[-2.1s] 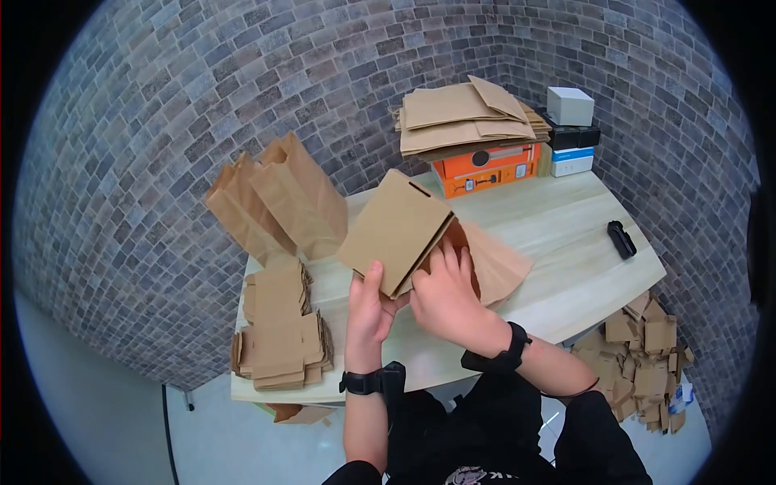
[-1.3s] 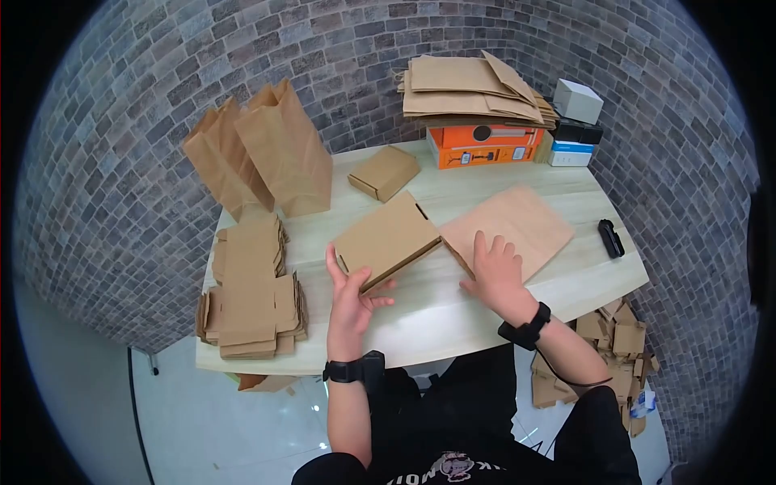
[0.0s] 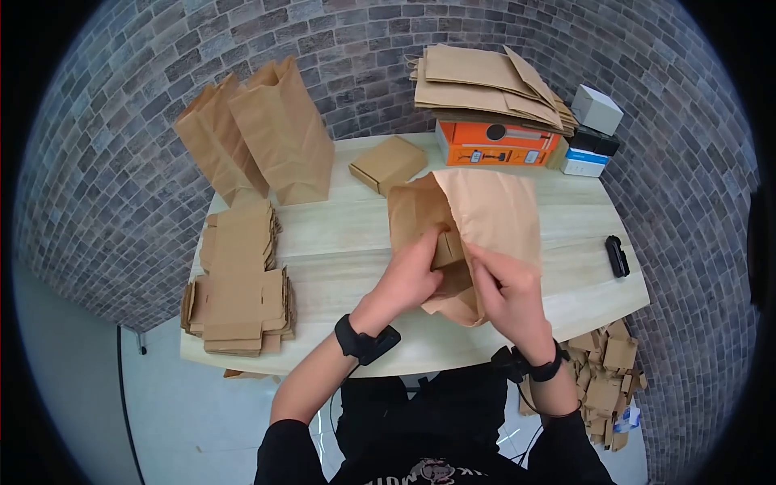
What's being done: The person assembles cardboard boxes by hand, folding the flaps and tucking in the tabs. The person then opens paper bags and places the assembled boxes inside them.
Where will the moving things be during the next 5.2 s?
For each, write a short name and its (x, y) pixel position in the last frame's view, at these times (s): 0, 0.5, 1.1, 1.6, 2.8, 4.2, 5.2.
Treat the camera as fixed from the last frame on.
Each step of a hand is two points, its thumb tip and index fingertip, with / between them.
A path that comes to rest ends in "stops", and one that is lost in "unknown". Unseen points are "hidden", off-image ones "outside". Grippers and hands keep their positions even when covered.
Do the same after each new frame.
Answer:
closed brown cardboard box: (388, 164) (388, 164) (388, 164) (388, 164) (397, 159) (444, 242) hidden
brown paper bag: (475, 236) (493, 236) (476, 236) (462, 214) (474, 211) (492, 193) (464, 231)
left hand: (442, 274)/(440, 226) (458, 266)/(451, 242) (461, 257)/(458, 241) (458, 253)/(452, 243) (395, 188)/(382, 154) (426, 239)/(430, 240) (489, 230)/(481, 206)
right hand: (479, 265)/(471, 246) (469, 263)/(458, 253) (457, 273)/(447, 262) (438, 234)/(434, 225) (434, 255)/(426, 230) (486, 233)/(490, 197) (469, 265)/(459, 240)

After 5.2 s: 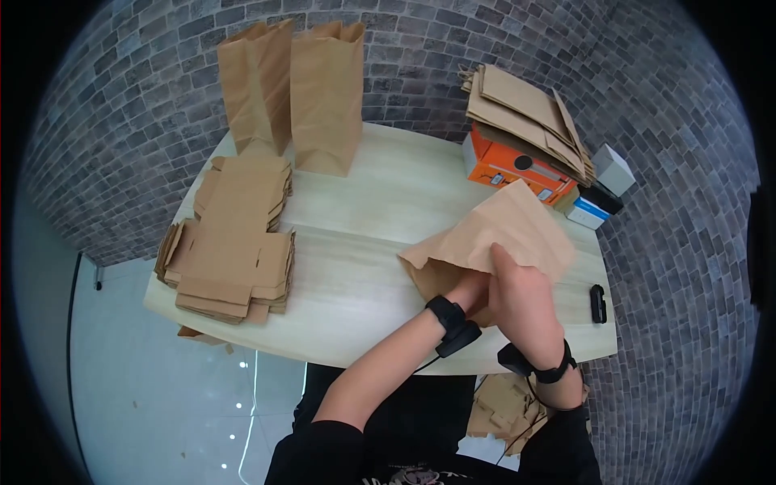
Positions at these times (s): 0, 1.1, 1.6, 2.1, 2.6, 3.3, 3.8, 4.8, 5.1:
brown paper bag: (495, 245) (416, 112) (423, 102) (404, 96) (383, 93) (401, 110) stops
brown paper bag: (327, 98) (327, 98) (327, 98) (337, 82) (314, 87) (299, 93) stops
foldable cardboard mailer box: (228, 239) (228, 239) (228, 239) (228, 239) (228, 239) (228, 239) (233, 234) (420, 191) (452, 237)
left hand: (514, 250)/(509, 226) (420, 200)/(368, 167) (392, 166)/(376, 153) (342, 33)/(346, 21) (313, 44)/(305, 43) (286, 60)/(285, 59) (188, 246)/(175, 245) (367, 177)/(356, 162) (423, 225)/(411, 204)
right hand: (501, 277)/(496, 252) (490, 87)/(495, 90) (478, 62)/(467, 55) (453, 63)/(443, 56) (430, 55)/(421, 47) (511, 181)/(503, 190) (503, 252)/(495, 252) (527, 283)/(478, 246) (496, 260)/(481, 245)

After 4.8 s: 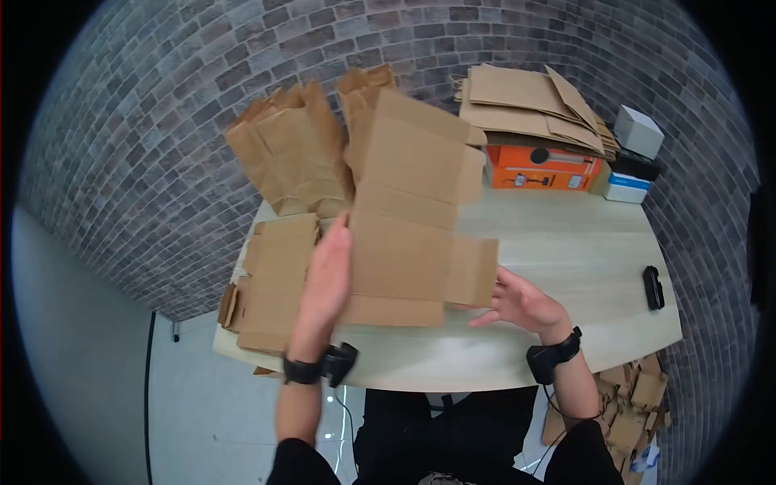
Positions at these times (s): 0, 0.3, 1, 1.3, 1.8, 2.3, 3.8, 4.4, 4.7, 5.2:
foldable cardboard mailer box: (407, 224) (472, 254) (480, 239) (484, 247) (483, 256) (488, 251) (486, 282) (479, 282) (475, 283) (482, 291)
left hand: (345, 229)/(346, 214) (431, 251)/(421, 233) (444, 250)/(443, 228) (442, 243)/(447, 235) (443, 268)/(445, 226) (460, 259)/(444, 225) (445, 253)/(454, 237) (436, 242)/(442, 231) (434, 241)/(445, 231) (459, 265)/(450, 233)
right hand: (521, 295)/(475, 264) (514, 269)/(500, 257) (505, 247)/(501, 234) (514, 243)/(516, 219) (509, 255)/(506, 223) (509, 251)/(517, 219) (515, 241)/(500, 231) (518, 250)/(500, 234) (515, 255)/(499, 239) (501, 257)/(496, 234)

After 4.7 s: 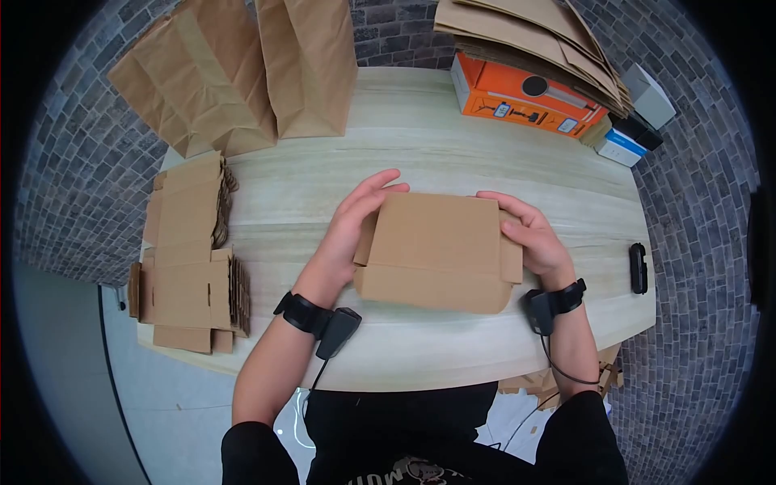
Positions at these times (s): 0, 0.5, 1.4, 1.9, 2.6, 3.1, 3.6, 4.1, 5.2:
foldable cardboard mailer box: (438, 246) (447, 257) (491, 240) (470, 217) (471, 224) (466, 226) (457, 215) (472, 220) (489, 226)
left hand: (384, 192)/(399, 174) (420, 229)/(408, 177) (452, 283)/(449, 223) (437, 234)/(399, 169) (436, 242)/(408, 177) (432, 238)/(414, 189) (416, 222)/(404, 176) (429, 242)/(423, 174) (439, 246)/(453, 205)
right hand: (505, 223)/(480, 193) (484, 224)/(476, 184) (545, 187)/(492, 173) (553, 185)/(510, 163) (522, 206)/(519, 165) (517, 210)/(507, 170) (507, 214)/(515, 161) (528, 216)/(555, 157) (555, 204)/(556, 177)

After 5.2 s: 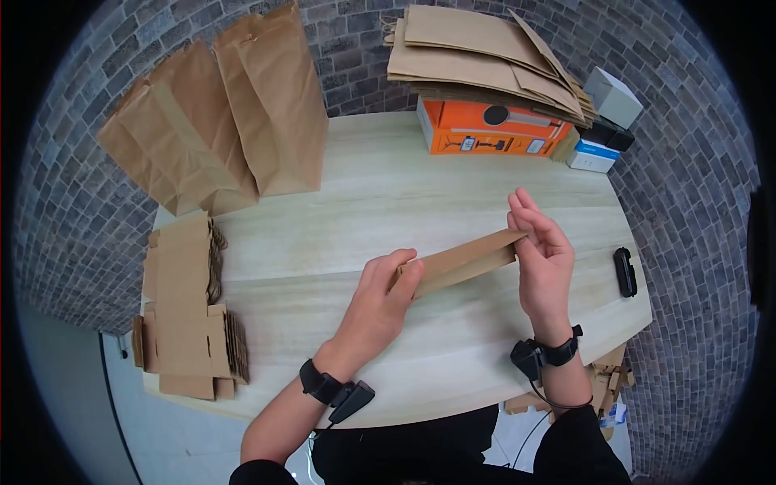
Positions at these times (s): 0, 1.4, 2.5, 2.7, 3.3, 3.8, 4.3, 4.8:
foldable cardboard mailer box: (462, 262) (443, 258) (390, 228) (371, 192) (458, 184) stops
foldable cardboard mailer box: (182, 306) (182, 306) (182, 306) (182, 306) (182, 306) (182, 306) (183, 310) (130, 331)
left hand: (412, 289)/(417, 252) (397, 288)/(402, 243) (358, 250)/(333, 213) (350, 213)/(323, 178) (425, 268)/(438, 241) (132, 306)/(129, 299) (145, 341)/(138, 340) (74, 355)/(62, 301)
right hand: (519, 234)/(516, 208) (501, 240)/(473, 224) (478, 235)/(459, 216) (481, 228)/(465, 218) (495, 221)/(484, 216) (475, 235)/(465, 234) (473, 236)/(463, 236) (445, 275)/(434, 276)

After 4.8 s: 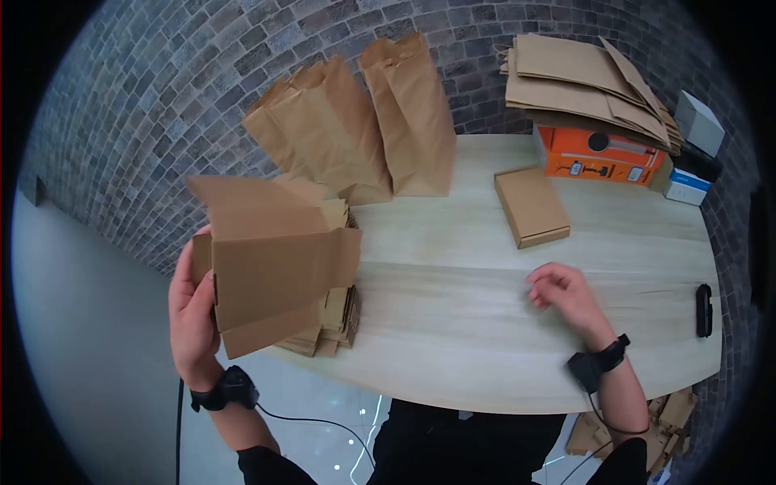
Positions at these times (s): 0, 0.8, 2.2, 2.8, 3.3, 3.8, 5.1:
foldable cardboard mailer box: (273, 267) (505, 252) (524, 285) (515, 286) (512, 283) (511, 286) (531, 279)
left hand: (211, 270)/(212, 230) (465, 256)/(462, 230) (470, 287)/(482, 242) (469, 266)/(461, 227) (481, 269)/(475, 232) (468, 252)/(471, 231) (490, 279)/(483, 241)
right hand: (544, 279)/(535, 278) (551, 274)/(542, 244) (562, 277)/(547, 240) (562, 269)/(553, 230) (548, 266)/(560, 223) (539, 320)/(561, 226) (572, 255)/(561, 231)

